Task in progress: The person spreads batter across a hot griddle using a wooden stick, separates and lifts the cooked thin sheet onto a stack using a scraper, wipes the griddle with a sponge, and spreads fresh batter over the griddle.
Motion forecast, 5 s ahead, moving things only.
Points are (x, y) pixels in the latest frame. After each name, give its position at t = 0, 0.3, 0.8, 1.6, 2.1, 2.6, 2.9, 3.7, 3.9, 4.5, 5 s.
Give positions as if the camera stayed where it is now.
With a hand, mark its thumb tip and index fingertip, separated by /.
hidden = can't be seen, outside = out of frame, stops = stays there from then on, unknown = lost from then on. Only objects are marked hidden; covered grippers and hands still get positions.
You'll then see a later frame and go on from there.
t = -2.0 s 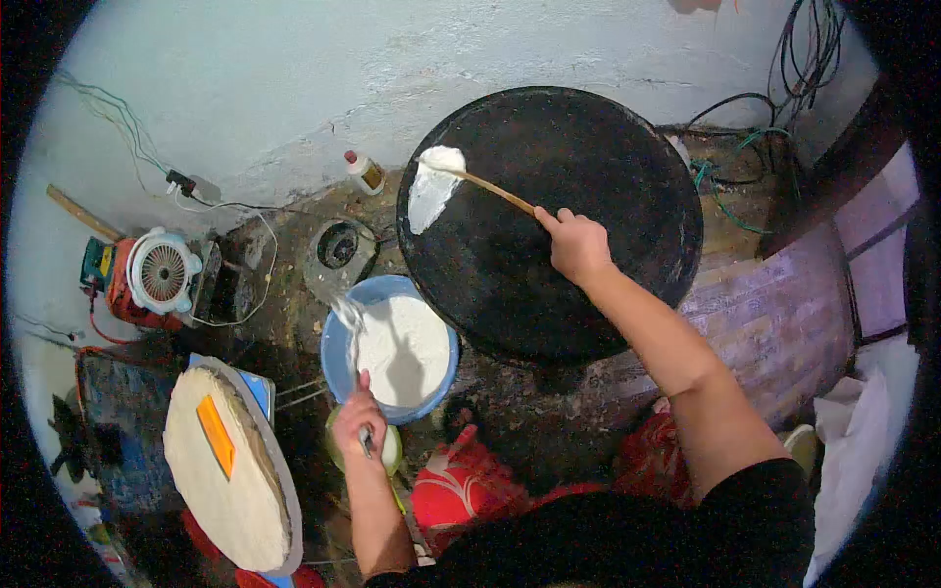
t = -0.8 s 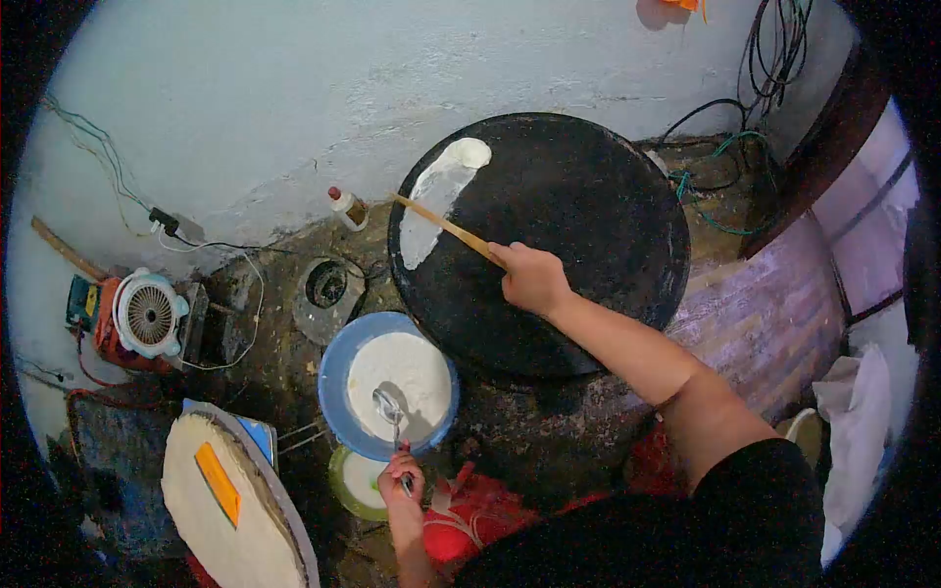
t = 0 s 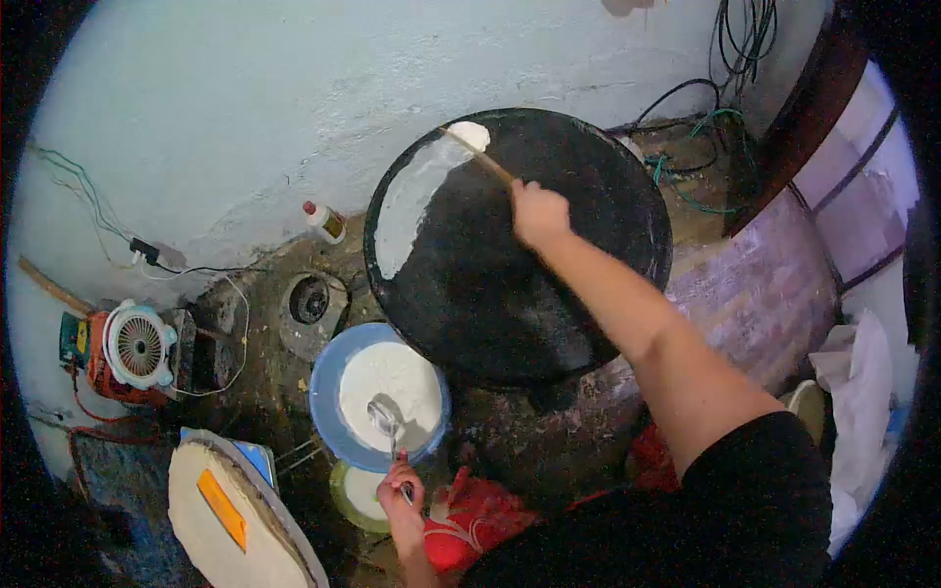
long wooden spreading stick: (496, 169) (485, 217) (542, 161) (589, 170) (606, 175) (596, 170) (597, 190) (585, 198) (529, 233) (521, 256) (517, 302)
metal ladle: (393, 444) (392, 443) (393, 445) (392, 443) (359, 456) (366, 470) (366, 468) (373, 465) (374, 467) (373, 471) (371, 476)
left hand: (398, 468)/(402, 454) (397, 466)/(402, 451) (393, 470)/(397, 456) (396, 466)/(403, 452) (360, 484)/(366, 469) (370, 498)/(375, 479) (374, 493)/(380, 477) (380, 491)/(392, 477) stops
right hand: (529, 211)/(525, 188) (532, 267)/(518, 235) (565, 207)/(564, 178) (614, 215)/(617, 197) (625, 199)/(617, 183) (615, 198)/(606, 192) (626, 215)/(621, 204) (610, 229)/(607, 221) (560, 248)/(551, 239) (555, 275)/(546, 266) (561, 319)/(550, 303)

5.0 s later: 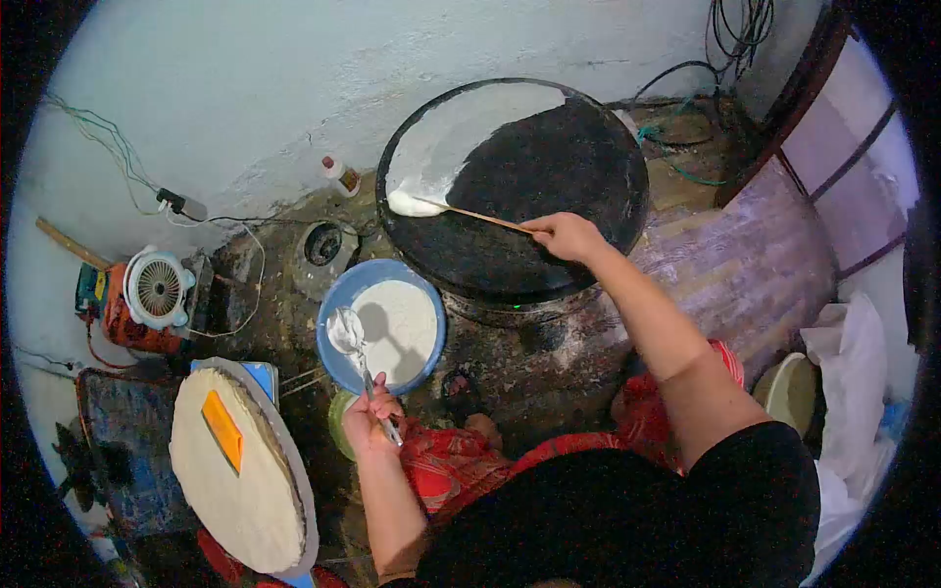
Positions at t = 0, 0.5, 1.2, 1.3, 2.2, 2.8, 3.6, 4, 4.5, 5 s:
long wooden spreading stick: (501, 222) (520, 294) (430, 268) (429, 281) (434, 290) (508, 299) (574, 291) (613, 268) (621, 252) (620, 252)
metal ladle: (365, 370) (361, 386) (352, 394) (353, 393) (357, 395) (361, 397) (369, 387) (376, 386) (384, 369) (394, 351)
left hand: (365, 388)/(381, 376) (362, 400)/(377, 387) (353, 405)/(368, 395) (354, 404)/(369, 393) (356, 408)/(373, 397) (361, 404)/(379, 395) (370, 397)/(388, 389) (378, 396)/(394, 387) (384, 384)/(399, 373) (392, 369)/(407, 359)
right hand: (538, 236)/(530, 225) (557, 320)/(549, 304) (447, 326)/(444, 287) (450, 345)/(453, 303) (455, 351)/(452, 311) (516, 366)/(521, 325) (579, 334)/(586, 300) (627, 301)/(627, 276) (642, 287)/(638, 255) (664, 260)/(655, 235)

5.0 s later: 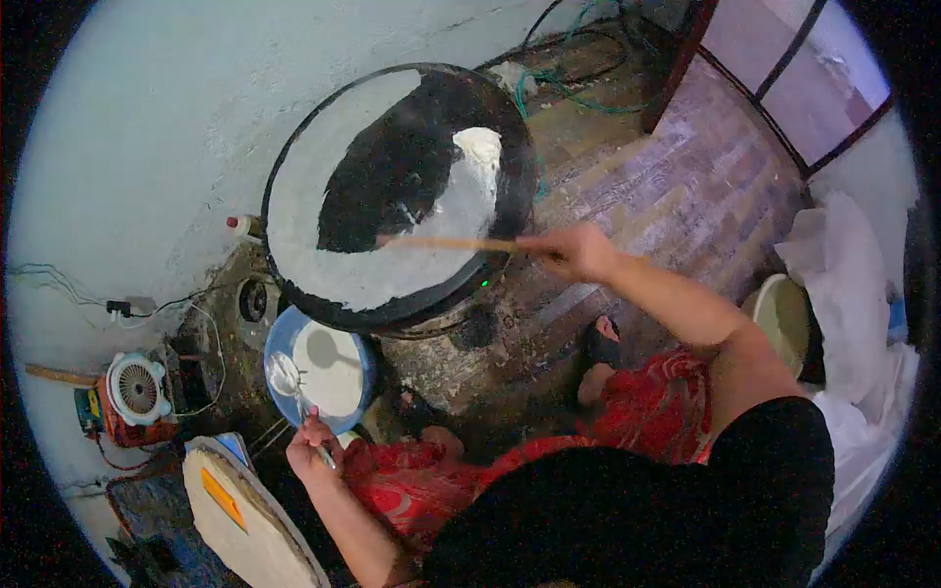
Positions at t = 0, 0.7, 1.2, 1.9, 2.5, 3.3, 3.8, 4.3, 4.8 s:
long wooden spreading stick: (491, 245) (490, 102) (472, 95) (467, 98) (423, 132) (392, 168) (409, 172) (385, 191) (373, 236)
metal ladle: (301, 407) (302, 389) (302, 377) (297, 372) (291, 395) (294, 413) (291, 416) stops
left hand: (306, 423)/(314, 412) (304, 405)/(314, 394) (305, 400)/(315, 388) (302, 399)/(313, 384) (295, 416)/(309, 402) (298, 429)/(310, 417) (294, 432)/(305, 419) stops
right hand: (554, 237)/(529, 213) (538, 119)/(518, 104) (511, 104)/(488, 90) (490, 100)/(482, 94) (450, 142)/(445, 138) (425, 172)/(422, 166) (438, 187)/(434, 183) (412, 201)/(409, 194) (411, 231)/(405, 229)

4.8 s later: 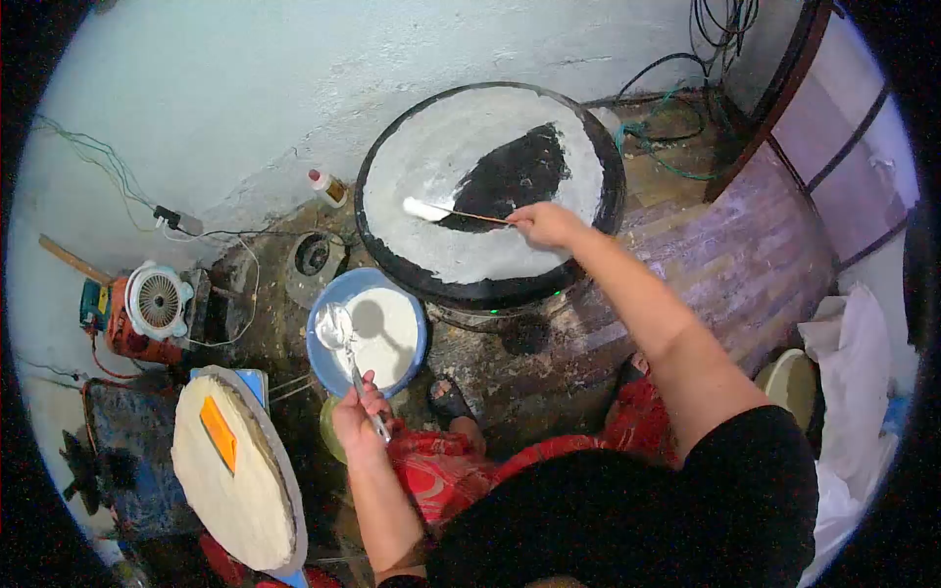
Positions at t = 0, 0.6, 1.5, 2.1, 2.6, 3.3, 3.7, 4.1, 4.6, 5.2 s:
long wooden spreading stick: (485, 219) (498, 224) (556, 188) (546, 206) (610, 173) (616, 199) (589, 204) (557, 221) (565, 239) (529, 270)
right hand: (522, 224)/(514, 222) (539, 266)/(523, 243) (588, 226)/(577, 207) (585, 237)/(577, 218) (621, 196)/(617, 184) (635, 216)/(626, 206) (597, 233)/(589, 224) (587, 239)/(580, 230) (602, 264)/(586, 241) (570, 308)/(560, 278)

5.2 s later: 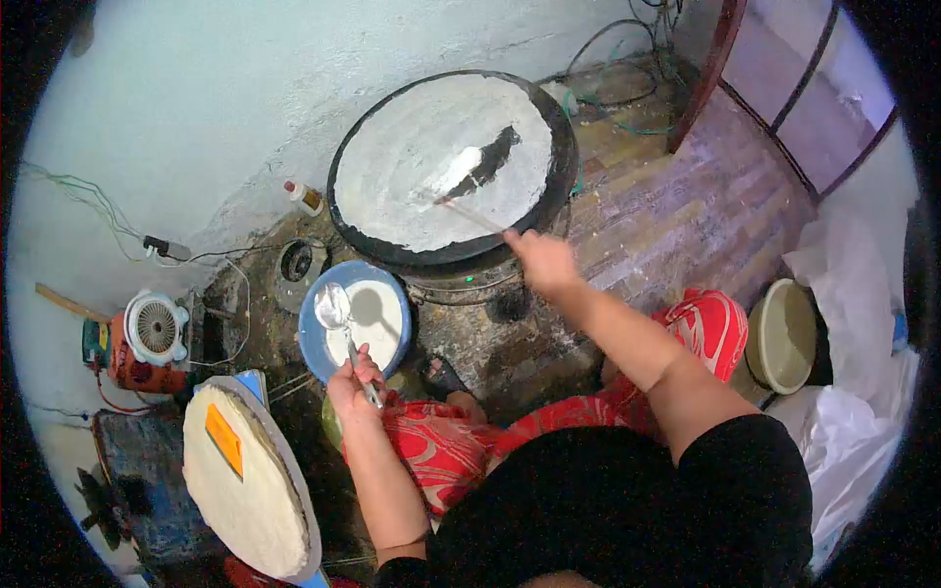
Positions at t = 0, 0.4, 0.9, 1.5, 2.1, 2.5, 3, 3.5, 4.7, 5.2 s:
long wooden spreading stick: (488, 225) (500, 219) (559, 175) (583, 172) (547, 207) (541, 231) (504, 250) (474, 262) (509, 246) (464, 290)
metal ladle: (351, 345) (352, 343) (357, 341) (358, 340) (361, 345) (356, 340) (411, 295) (430, 262) (367, 375) (362, 370)
left hand: (350, 357)/(366, 346) (354, 355)/(367, 345) (357, 354)/(369, 344) (361, 354)/(372, 342) (358, 356)/(374, 346) (352, 358)/(373, 348) (415, 318)/(428, 321) (443, 279)/(452, 284) (355, 381)/(362, 378) (294, 292)/(296, 277)
right hand: (534, 255)/(518, 227) (543, 256)/(530, 231) (588, 218)/(583, 191) (607, 200)/(600, 193) (573, 227)/(567, 216) (566, 257)/(558, 244) (530, 268)/(522, 256) (499, 295)/(489, 282) (539, 277)/(533, 264) (506, 341)/(491, 285)

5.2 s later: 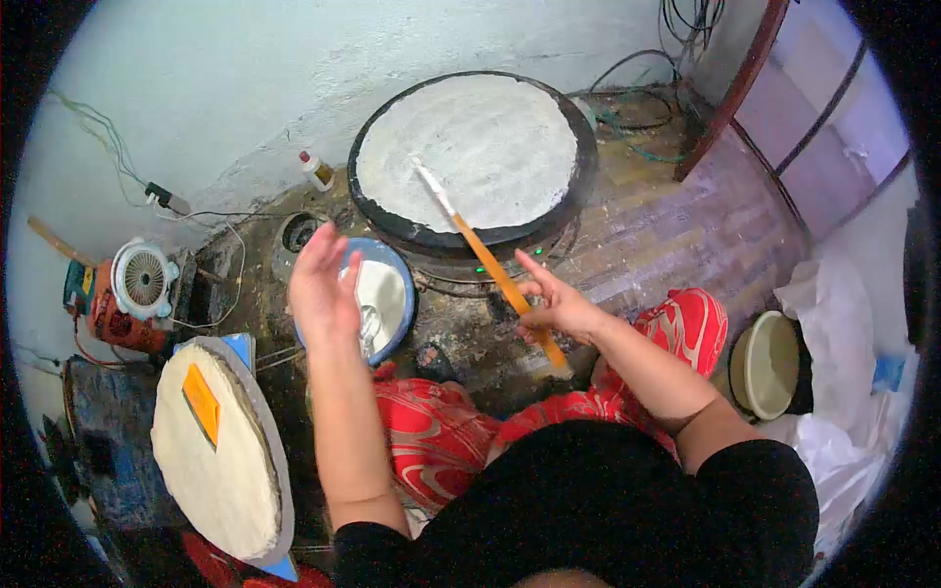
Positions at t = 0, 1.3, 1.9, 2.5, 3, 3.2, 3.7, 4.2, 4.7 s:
long wooden spreading stick: (493, 268) (482, 201) (471, 219) (436, 168) (472, 162) (458, 177) (477, 137) (509, 137) (493, 169)
left hand: (326, 240)/(327, 228) (408, 227)/(425, 220) (411, 227)/(426, 221) (408, 226)/(420, 219) (405, 227)/(422, 222) (406, 228)/(423, 222) (406, 230)/(420, 220) (411, 228)/(424, 218) (416, 227)/(426, 218)
right hand: (529, 321)/(518, 267) (517, 218)/(509, 211) (511, 241)/(498, 231) (453, 185)/(446, 180) (488, 182)/(482, 178) (482, 190)/(474, 185) (491, 155)/(483, 153) (513, 156)/(506, 151) (520, 185)/(511, 178)

